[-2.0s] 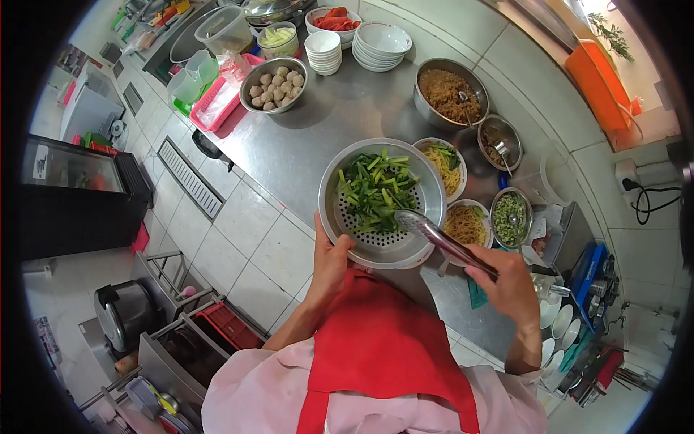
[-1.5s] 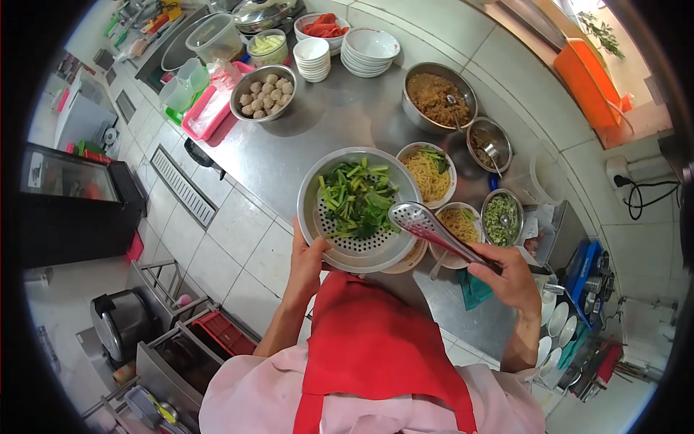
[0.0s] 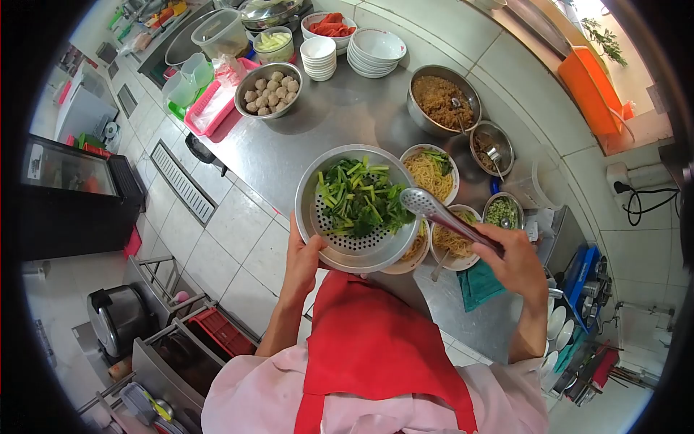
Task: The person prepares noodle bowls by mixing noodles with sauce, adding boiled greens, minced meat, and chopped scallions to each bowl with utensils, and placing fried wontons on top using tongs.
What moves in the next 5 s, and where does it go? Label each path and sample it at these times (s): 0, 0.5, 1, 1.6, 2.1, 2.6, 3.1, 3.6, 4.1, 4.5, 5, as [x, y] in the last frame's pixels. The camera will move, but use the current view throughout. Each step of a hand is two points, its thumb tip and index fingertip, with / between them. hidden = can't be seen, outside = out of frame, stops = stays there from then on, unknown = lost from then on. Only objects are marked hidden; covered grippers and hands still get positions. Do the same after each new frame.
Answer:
metal colander of greens: [358, 208] [321, 205] [324, 207] [357, 209] [362, 205] [360, 205] [362, 208] [371, 212] [372, 211] [367, 210] [360, 208]
metal tongs: [450, 220] [458, 231] [454, 231] [414, 236] [481, 236] [496, 234] [501, 232] [448, 224] [469, 214] [508, 230] [509, 230]
left hand: [323, 242]/[314, 207] [287, 241]/[271, 207] [288, 245]/[274, 210] [318, 243]/[309, 206] [321, 238]/[311, 202] [320, 239]/[308, 200] [322, 241]/[314, 205] [330, 243]/[325, 206] [331, 241]/[325, 204] [324, 241]/[317, 204] [319, 242]/[309, 202]
right hand: [477, 247]/[476, 229] [481, 252]/[481, 235] [471, 252]/[472, 236] [436, 266]/[442, 240] [507, 271]/[507, 251] [510, 253]/[515, 244] [513, 255]/[519, 243] [476, 257]/[475, 223] [500, 245]/[498, 221] [529, 251]/[529, 232] [522, 248]/[522, 233]

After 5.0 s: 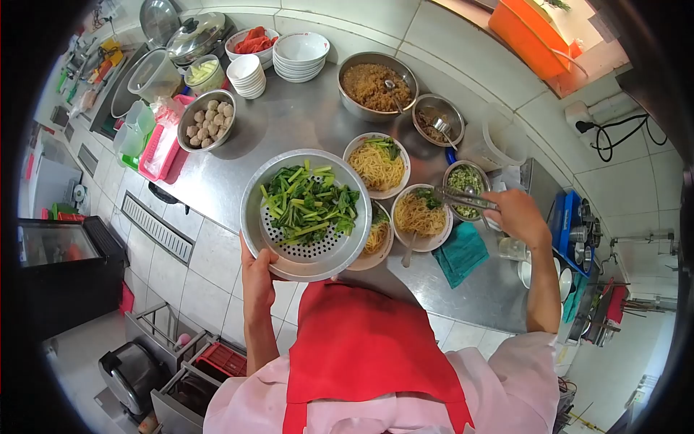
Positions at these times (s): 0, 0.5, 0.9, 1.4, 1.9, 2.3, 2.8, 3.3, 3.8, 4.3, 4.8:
metal colander of greens: [306, 215] [300, 214] [309, 212] [310, 211] [314, 216] [319, 223] [303, 219] [299, 213] [333, 212] [553, 202] [560, 195]
metal tongs: [468, 199] [456, 185] [382, 205] [392, 181] [346, 208] [356, 204] [402, 138] [408, 139] [425, 201] [560, 230] [568, 215]
left hand: [272, 258]/[257, 221] [269, 257]/[253, 223] [276, 253]/[263, 219] [276, 252]/[263, 215] [278, 251]/[265, 210] [278, 254]/[271, 213] [265, 252]/[256, 216] [263, 250]/[252, 213] [292, 245]/[292, 208] [543, 210]/[539, 192] [538, 252]/[533, 227]
right hand: [486, 214]/[483, 198] [480, 211]/[475, 189] [414, 224]/[403, 191] [420, 196]/[415, 177] [387, 211]/[362, 191] [404, 200]/[382, 186] [428, 146]/[426, 131] [432, 151]/[428, 137] [457, 248]/[467, 212] [573, 307]/[587, 293] [578, 256]/[579, 238]

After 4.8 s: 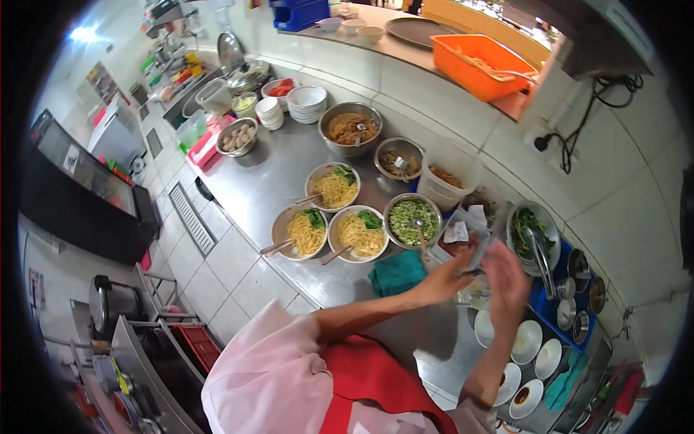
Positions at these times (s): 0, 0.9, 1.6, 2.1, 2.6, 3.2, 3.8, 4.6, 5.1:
metal minced-meat spoon: [359, 133] [344, 110] [352, 115] [327, 152] [342, 124] [357, 115] [326, 155] [354, 118] [350, 118]
left hand: [471, 280]/[469, 252] [240, 261]/[250, 257] [255, 304]/[260, 299] [263, 283]/[268, 281] [260, 289]/[265, 286] [258, 299]/[265, 295] [263, 286]/[267, 282] [258, 295]/[264, 291] [259, 288]/[265, 284]
right hand: [488, 263]/[494, 243] [367, 122]/[370, 120] [378, 128]/[375, 130] [359, 174]/[357, 173] [371, 147]/[369, 147] [378, 124]/[377, 124] [359, 178]/[356, 174] [378, 123]/[379, 124] [379, 134]/[372, 134]

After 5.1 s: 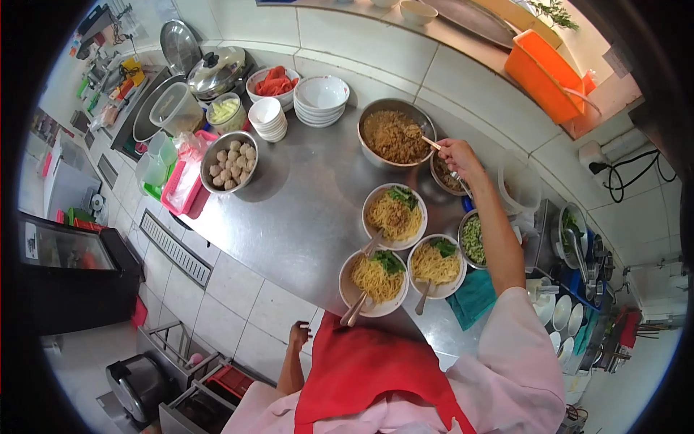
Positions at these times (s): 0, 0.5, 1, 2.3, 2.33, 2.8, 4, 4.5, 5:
metal minced-meat spoon: [426, 139] [454, 241] [465, 238] [428, 161] [427, 171] [452, 267] [429, 140] [421, 223] [405, 265]
left hand: [305, 331]/[308, 322] [311, 334]/[310, 328] [313, 324]/[306, 319] [314, 327]/[311, 326] [314, 327]/[311, 326] [314, 336]/[310, 335] [312, 336]/[311, 335] [316, 327]/[313, 326] [312, 337]/[311, 336]
right hand: [442, 149]/[434, 148] [470, 251]/[466, 246] [475, 253]/[470, 249] [448, 175]/[439, 173] [449, 187]/[440, 184] [468, 280]/[465, 272] [441, 145]/[435, 147] [438, 237]/[431, 232] [426, 276]/[419, 269]

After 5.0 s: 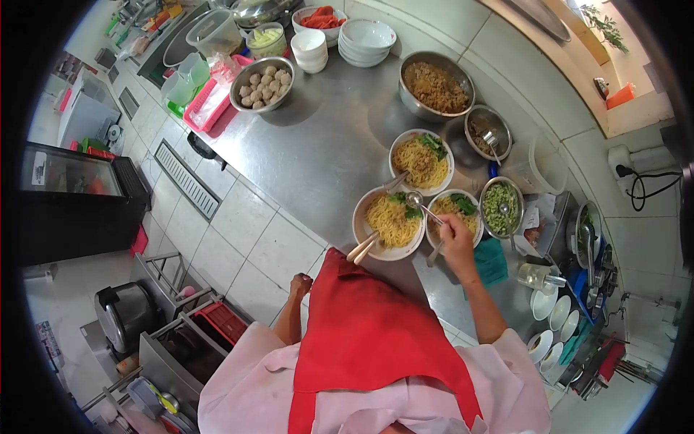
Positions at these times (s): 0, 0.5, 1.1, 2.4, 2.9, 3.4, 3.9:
metal minced-meat spoon: [426, 209] [452, 82] [465, 94] [461, 88] stops
metal scallion spoon: [506, 219] [506, 219] [506, 219] [508, 213] [506, 205] [490, 224] [513, 209]
left hand: [310, 279]/[309, 278] [312, 275]/[311, 274] [310, 271]/[310, 272] [324, 275]/[324, 275] [332, 267]/[330, 266] [326, 278]/[323, 280] [332, 270]/[331, 269]
right hand: [445, 225]/[439, 216] [466, 85]/[464, 80] [483, 106]/[475, 103] [518, 208]/[522, 210] [508, 218]/[509, 218] [498, 237]/[496, 237] [514, 226]/[513, 222]

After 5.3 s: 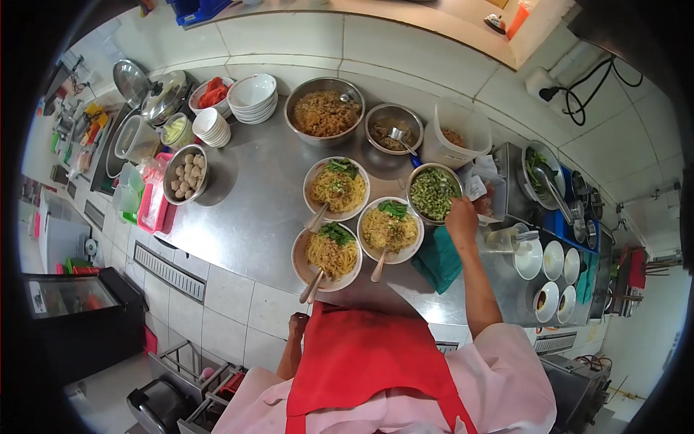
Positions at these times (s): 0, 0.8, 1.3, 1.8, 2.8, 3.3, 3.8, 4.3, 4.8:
metal scallion spoon: [451, 195] [379, 232] [399, 215] [450, 211] stops
small fried-shallot spoon: hidden hidden hidden hidden [453, 131] [464, 129] [345, 182] [457, 117] [455, 139]
left hand: [311, 321]/[310, 323] [310, 317]/[308, 318] [308, 322]/[309, 325] [308, 306]/[311, 312] [317, 294]/[315, 300] [313, 320]/[309, 320] [315, 317]/[313, 317] [319, 321]/[316, 322] [315, 312]/[315, 315]
right hand: [451, 207]/[450, 195] [392, 240]/[385, 235] [414, 227]/[405, 226] [460, 140]/[464, 137] [457, 131]/[460, 137] [477, 136]/[476, 134] [363, 191]/[360, 185] [466, 131]/[464, 128] [464, 140]/[458, 141]

